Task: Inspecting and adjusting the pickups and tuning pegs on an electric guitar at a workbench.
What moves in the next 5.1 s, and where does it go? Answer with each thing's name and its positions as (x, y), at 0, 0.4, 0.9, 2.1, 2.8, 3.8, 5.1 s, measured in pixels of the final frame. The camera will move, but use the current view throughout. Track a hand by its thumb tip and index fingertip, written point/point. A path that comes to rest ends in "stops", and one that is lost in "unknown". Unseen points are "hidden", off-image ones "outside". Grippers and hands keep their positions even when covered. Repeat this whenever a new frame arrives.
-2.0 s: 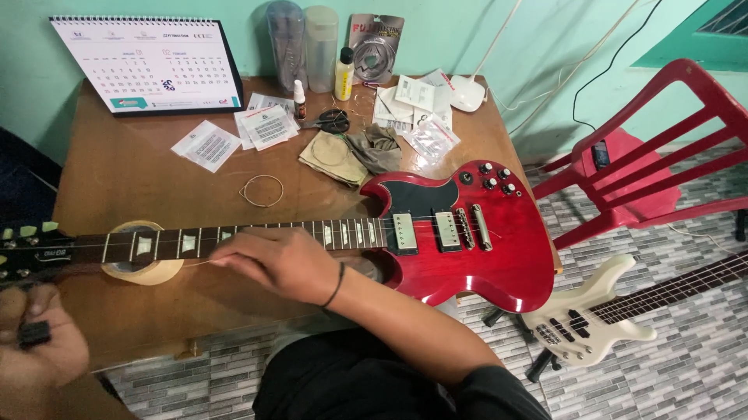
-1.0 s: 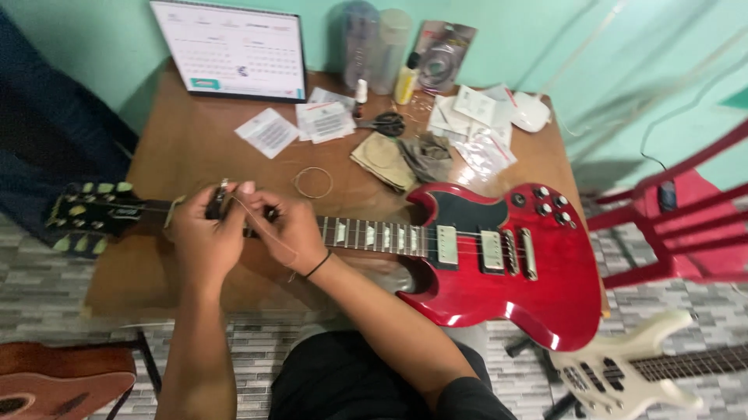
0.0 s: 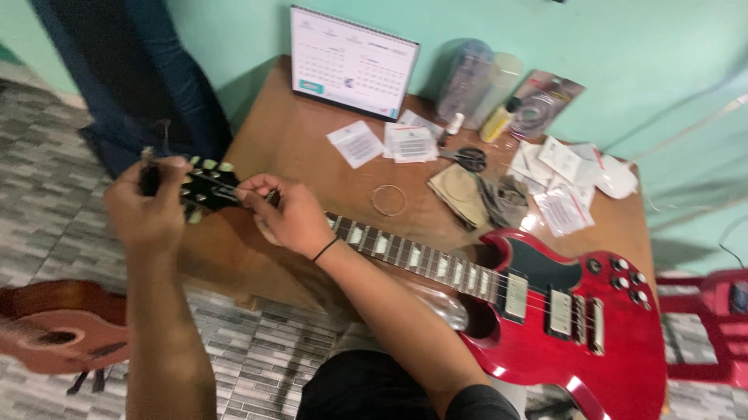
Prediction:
black string winder and cutter tool: (148, 176) (134, 168) (116, 182) (340, 184) stops
loose metal guitar string: (231, 192) (201, 177) (169, 166) (184, 169) (172, 168) (157, 169) (148, 167)
left hand: (175, 159)/(184, 165) (158, 152)/(161, 158) (128, 159)/(137, 165) (350, 171)/(349, 153) (166, 163)/(168, 156) (131, 162)/(117, 142) (140, 180)/(126, 159)
right hand: (245, 192)/(241, 197) (204, 181)/(206, 177) (178, 164)/(178, 167) (180, 172)/(189, 171) (171, 175)/(176, 171) (157, 170)/(171, 167) (151, 167)/(162, 167)

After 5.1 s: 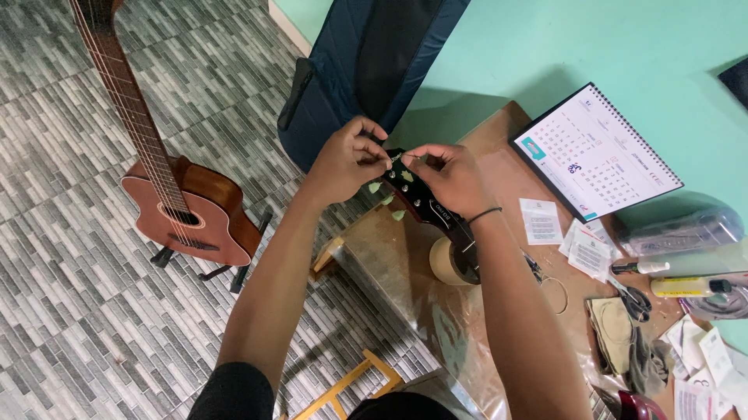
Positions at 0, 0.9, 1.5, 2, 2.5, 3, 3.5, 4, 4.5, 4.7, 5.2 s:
left hand: (384, 163)/(386, 139) (387, 176)/(386, 155) (386, 152)/(377, 126) (400, 159)/(384, 128) (380, 158)/(378, 150) (400, 164)/(400, 163) (393, 166)/(395, 162) (382, 171)/(386, 164) (392, 173)/(394, 170) stops

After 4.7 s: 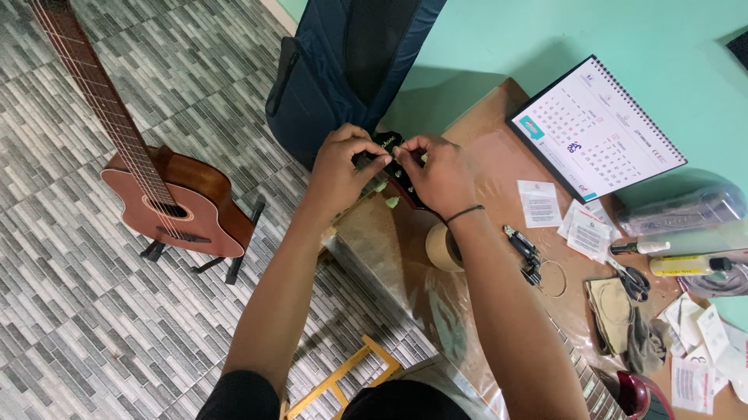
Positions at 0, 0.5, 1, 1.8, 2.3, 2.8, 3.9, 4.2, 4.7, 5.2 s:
left hand: (383, 156)/(383, 155) (389, 155)/(387, 155) (393, 158)/(386, 155) (376, 184)/(384, 165) (383, 181)/(383, 162) (386, 183)/(384, 162) (385, 154)/(372, 150) (385, 162)/(375, 152) (383, 159)/(380, 151) (375, 205)/(361, 165)

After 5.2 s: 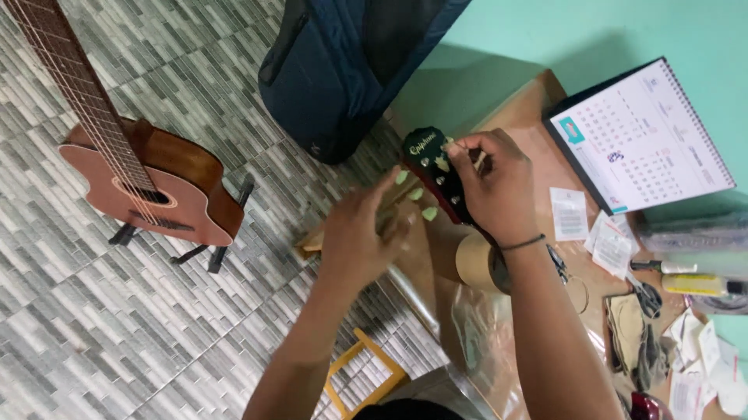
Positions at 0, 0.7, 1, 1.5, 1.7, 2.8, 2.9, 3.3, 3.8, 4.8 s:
loose metal guitar string: (449, 145) (444, 146) (432, 141) (441, 146) (444, 146) (438, 146) (438, 145) (439, 146) (431, 144) (429, 146)
left hand: (411, 218)/(398, 170) (409, 219)/(395, 170) (413, 224)/(397, 168) (418, 228)/(399, 171) (413, 231)/(397, 172) (427, 146)/(428, 151) (425, 147)/(427, 151) (425, 149)/(424, 156) (413, 148)/(414, 153) (410, 152)/(411, 151)
right hand: (455, 144)/(459, 148) (450, 145)/(456, 150) (436, 141)/(443, 146) (442, 145)/(445, 159) (443, 144)/(449, 161) (448, 146)/(448, 156) (450, 146)/(447, 155) (455, 144)/(447, 152) (447, 140)/(446, 156) (448, 143)/(443, 150)

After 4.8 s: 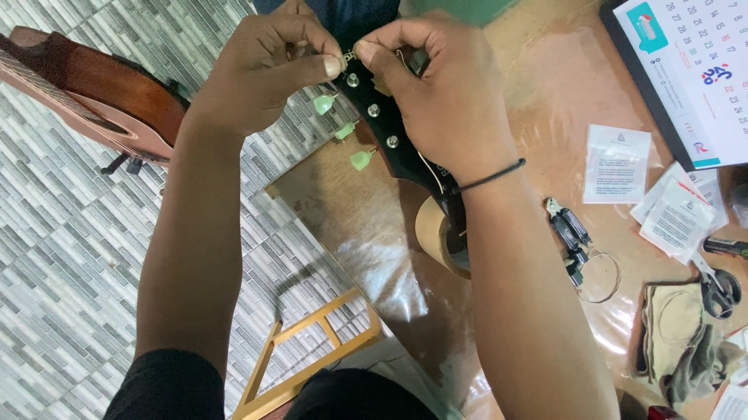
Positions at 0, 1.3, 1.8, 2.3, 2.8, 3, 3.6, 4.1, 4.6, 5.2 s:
loose metal guitar string: (353, 51) (359, 69) (359, 75) (360, 71) (357, 73) (358, 70) (364, 77) (356, 74) (359, 62) (364, 69)
left hand: (335, 63)/(341, 62) (345, 83)/(348, 71) (354, 76)/(345, 75) (351, 62)/(347, 60) (354, 60)/(350, 69) (354, 62)/(353, 64) (348, 66)/(338, 83) (346, 65)/(346, 83) (354, 58)/(330, 83) (352, 96)/(356, 70)
right hand: (365, 44)/(366, 58) (370, 73)/(369, 66) (368, 78)/(380, 77) (371, 79)/(378, 74) (368, 81)/(375, 78) (369, 80)/(373, 76) (381, 82)/(372, 67) (366, 80)/(380, 81) (372, 79)/(382, 74) (379, 79)/(385, 70)

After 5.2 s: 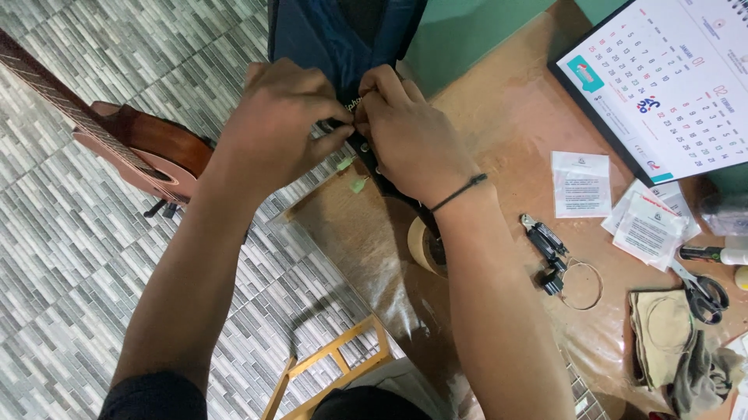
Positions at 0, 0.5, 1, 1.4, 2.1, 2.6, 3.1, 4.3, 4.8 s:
loose metal guitar string: (354, 119) (361, 103) (377, 110) (378, 120) (394, 150) (362, 113) (353, 121) (362, 114) (363, 111)
left hand: (346, 138)/(348, 120) (349, 121)/(332, 135) (360, 133)/(348, 124) (379, 124)/(366, 125) (361, 136)/(361, 138) (358, 123)/(358, 126) (345, 115)/(348, 120) (353, 120)/(360, 105) (355, 116)/(361, 102)
right hand: (365, 125)/(369, 119) (367, 125)/(376, 125) (381, 113)/(379, 100) (385, 130)/(385, 114) (405, 158)/(399, 146) (374, 109)/(366, 107) (361, 122)/(362, 119) (372, 128)/(373, 126) (371, 135)/(372, 131)

